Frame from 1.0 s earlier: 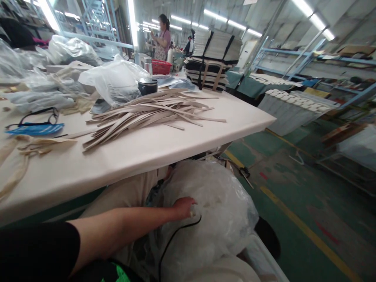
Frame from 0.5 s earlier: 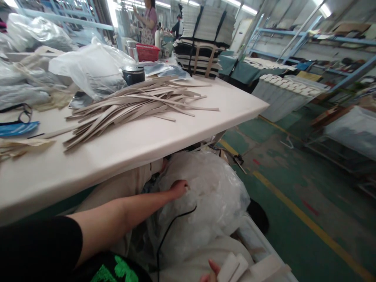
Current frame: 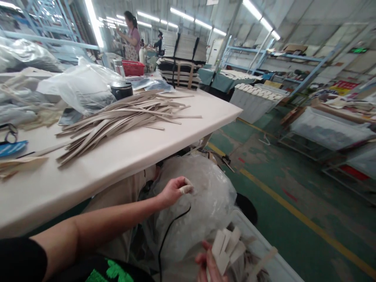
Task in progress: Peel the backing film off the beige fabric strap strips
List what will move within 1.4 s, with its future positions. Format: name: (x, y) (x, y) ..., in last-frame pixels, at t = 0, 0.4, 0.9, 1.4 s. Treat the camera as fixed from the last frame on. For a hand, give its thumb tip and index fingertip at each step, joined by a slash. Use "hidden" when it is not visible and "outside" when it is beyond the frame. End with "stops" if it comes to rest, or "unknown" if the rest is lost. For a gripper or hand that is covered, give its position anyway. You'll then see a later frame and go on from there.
clear backing film strip: (189, 188) (184, 223) (182, 223) (173, 203)
left hand: (192, 188)/(189, 191) (170, 270)/(176, 268) (177, 253)/(178, 252) (177, 201)/(174, 206)

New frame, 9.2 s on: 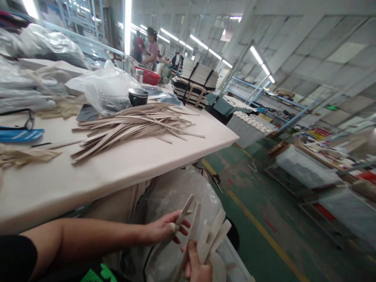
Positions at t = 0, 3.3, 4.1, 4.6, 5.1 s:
bunch of beige fabric straps: (207, 241) hidden (198, 234) (198, 237) (208, 231)
clear backing film strip: hidden (186, 218) (181, 217) (182, 236) (183, 237)
left hand: (180, 232)/(190, 217) (173, 219)/(170, 221) (177, 201)/(173, 202) (178, 255)/(176, 247) (178, 258)/(174, 261)

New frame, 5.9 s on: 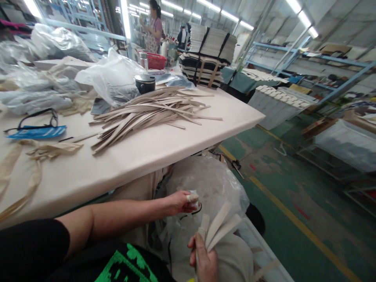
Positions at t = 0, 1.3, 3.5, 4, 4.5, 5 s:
bunch of beige fabric straps: (215, 232) (218, 232) hidden (223, 223) (224, 221) (226, 225)
left hand: (200, 198)/(197, 202) (202, 204)/(200, 208) (204, 213)/(206, 215) (205, 212)/(208, 213) stops
right hand: (199, 232)/(191, 245) (202, 240)/(194, 245) unknown

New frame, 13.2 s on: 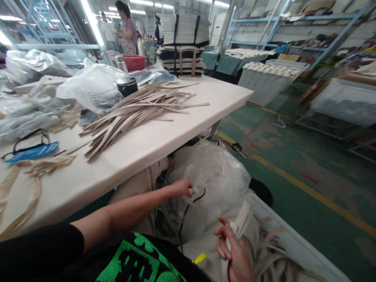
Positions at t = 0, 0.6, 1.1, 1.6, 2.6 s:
bunch of beige fabric straps: (239, 224) (218, 205) (240, 205) (239, 200) (214, 214)
clear backing film strip: (193, 192) (205, 202) (208, 215) (204, 219) (192, 183)
left hand: (193, 193)/(190, 195) (201, 216)/(209, 199) (197, 233)/(195, 225) (190, 248)/(193, 241) (196, 182)/(195, 188)
right hand: (226, 225)/(219, 218) (205, 204)/(203, 221) (225, 198)/(224, 204) (222, 196)/(220, 202) (199, 222)/(193, 230)

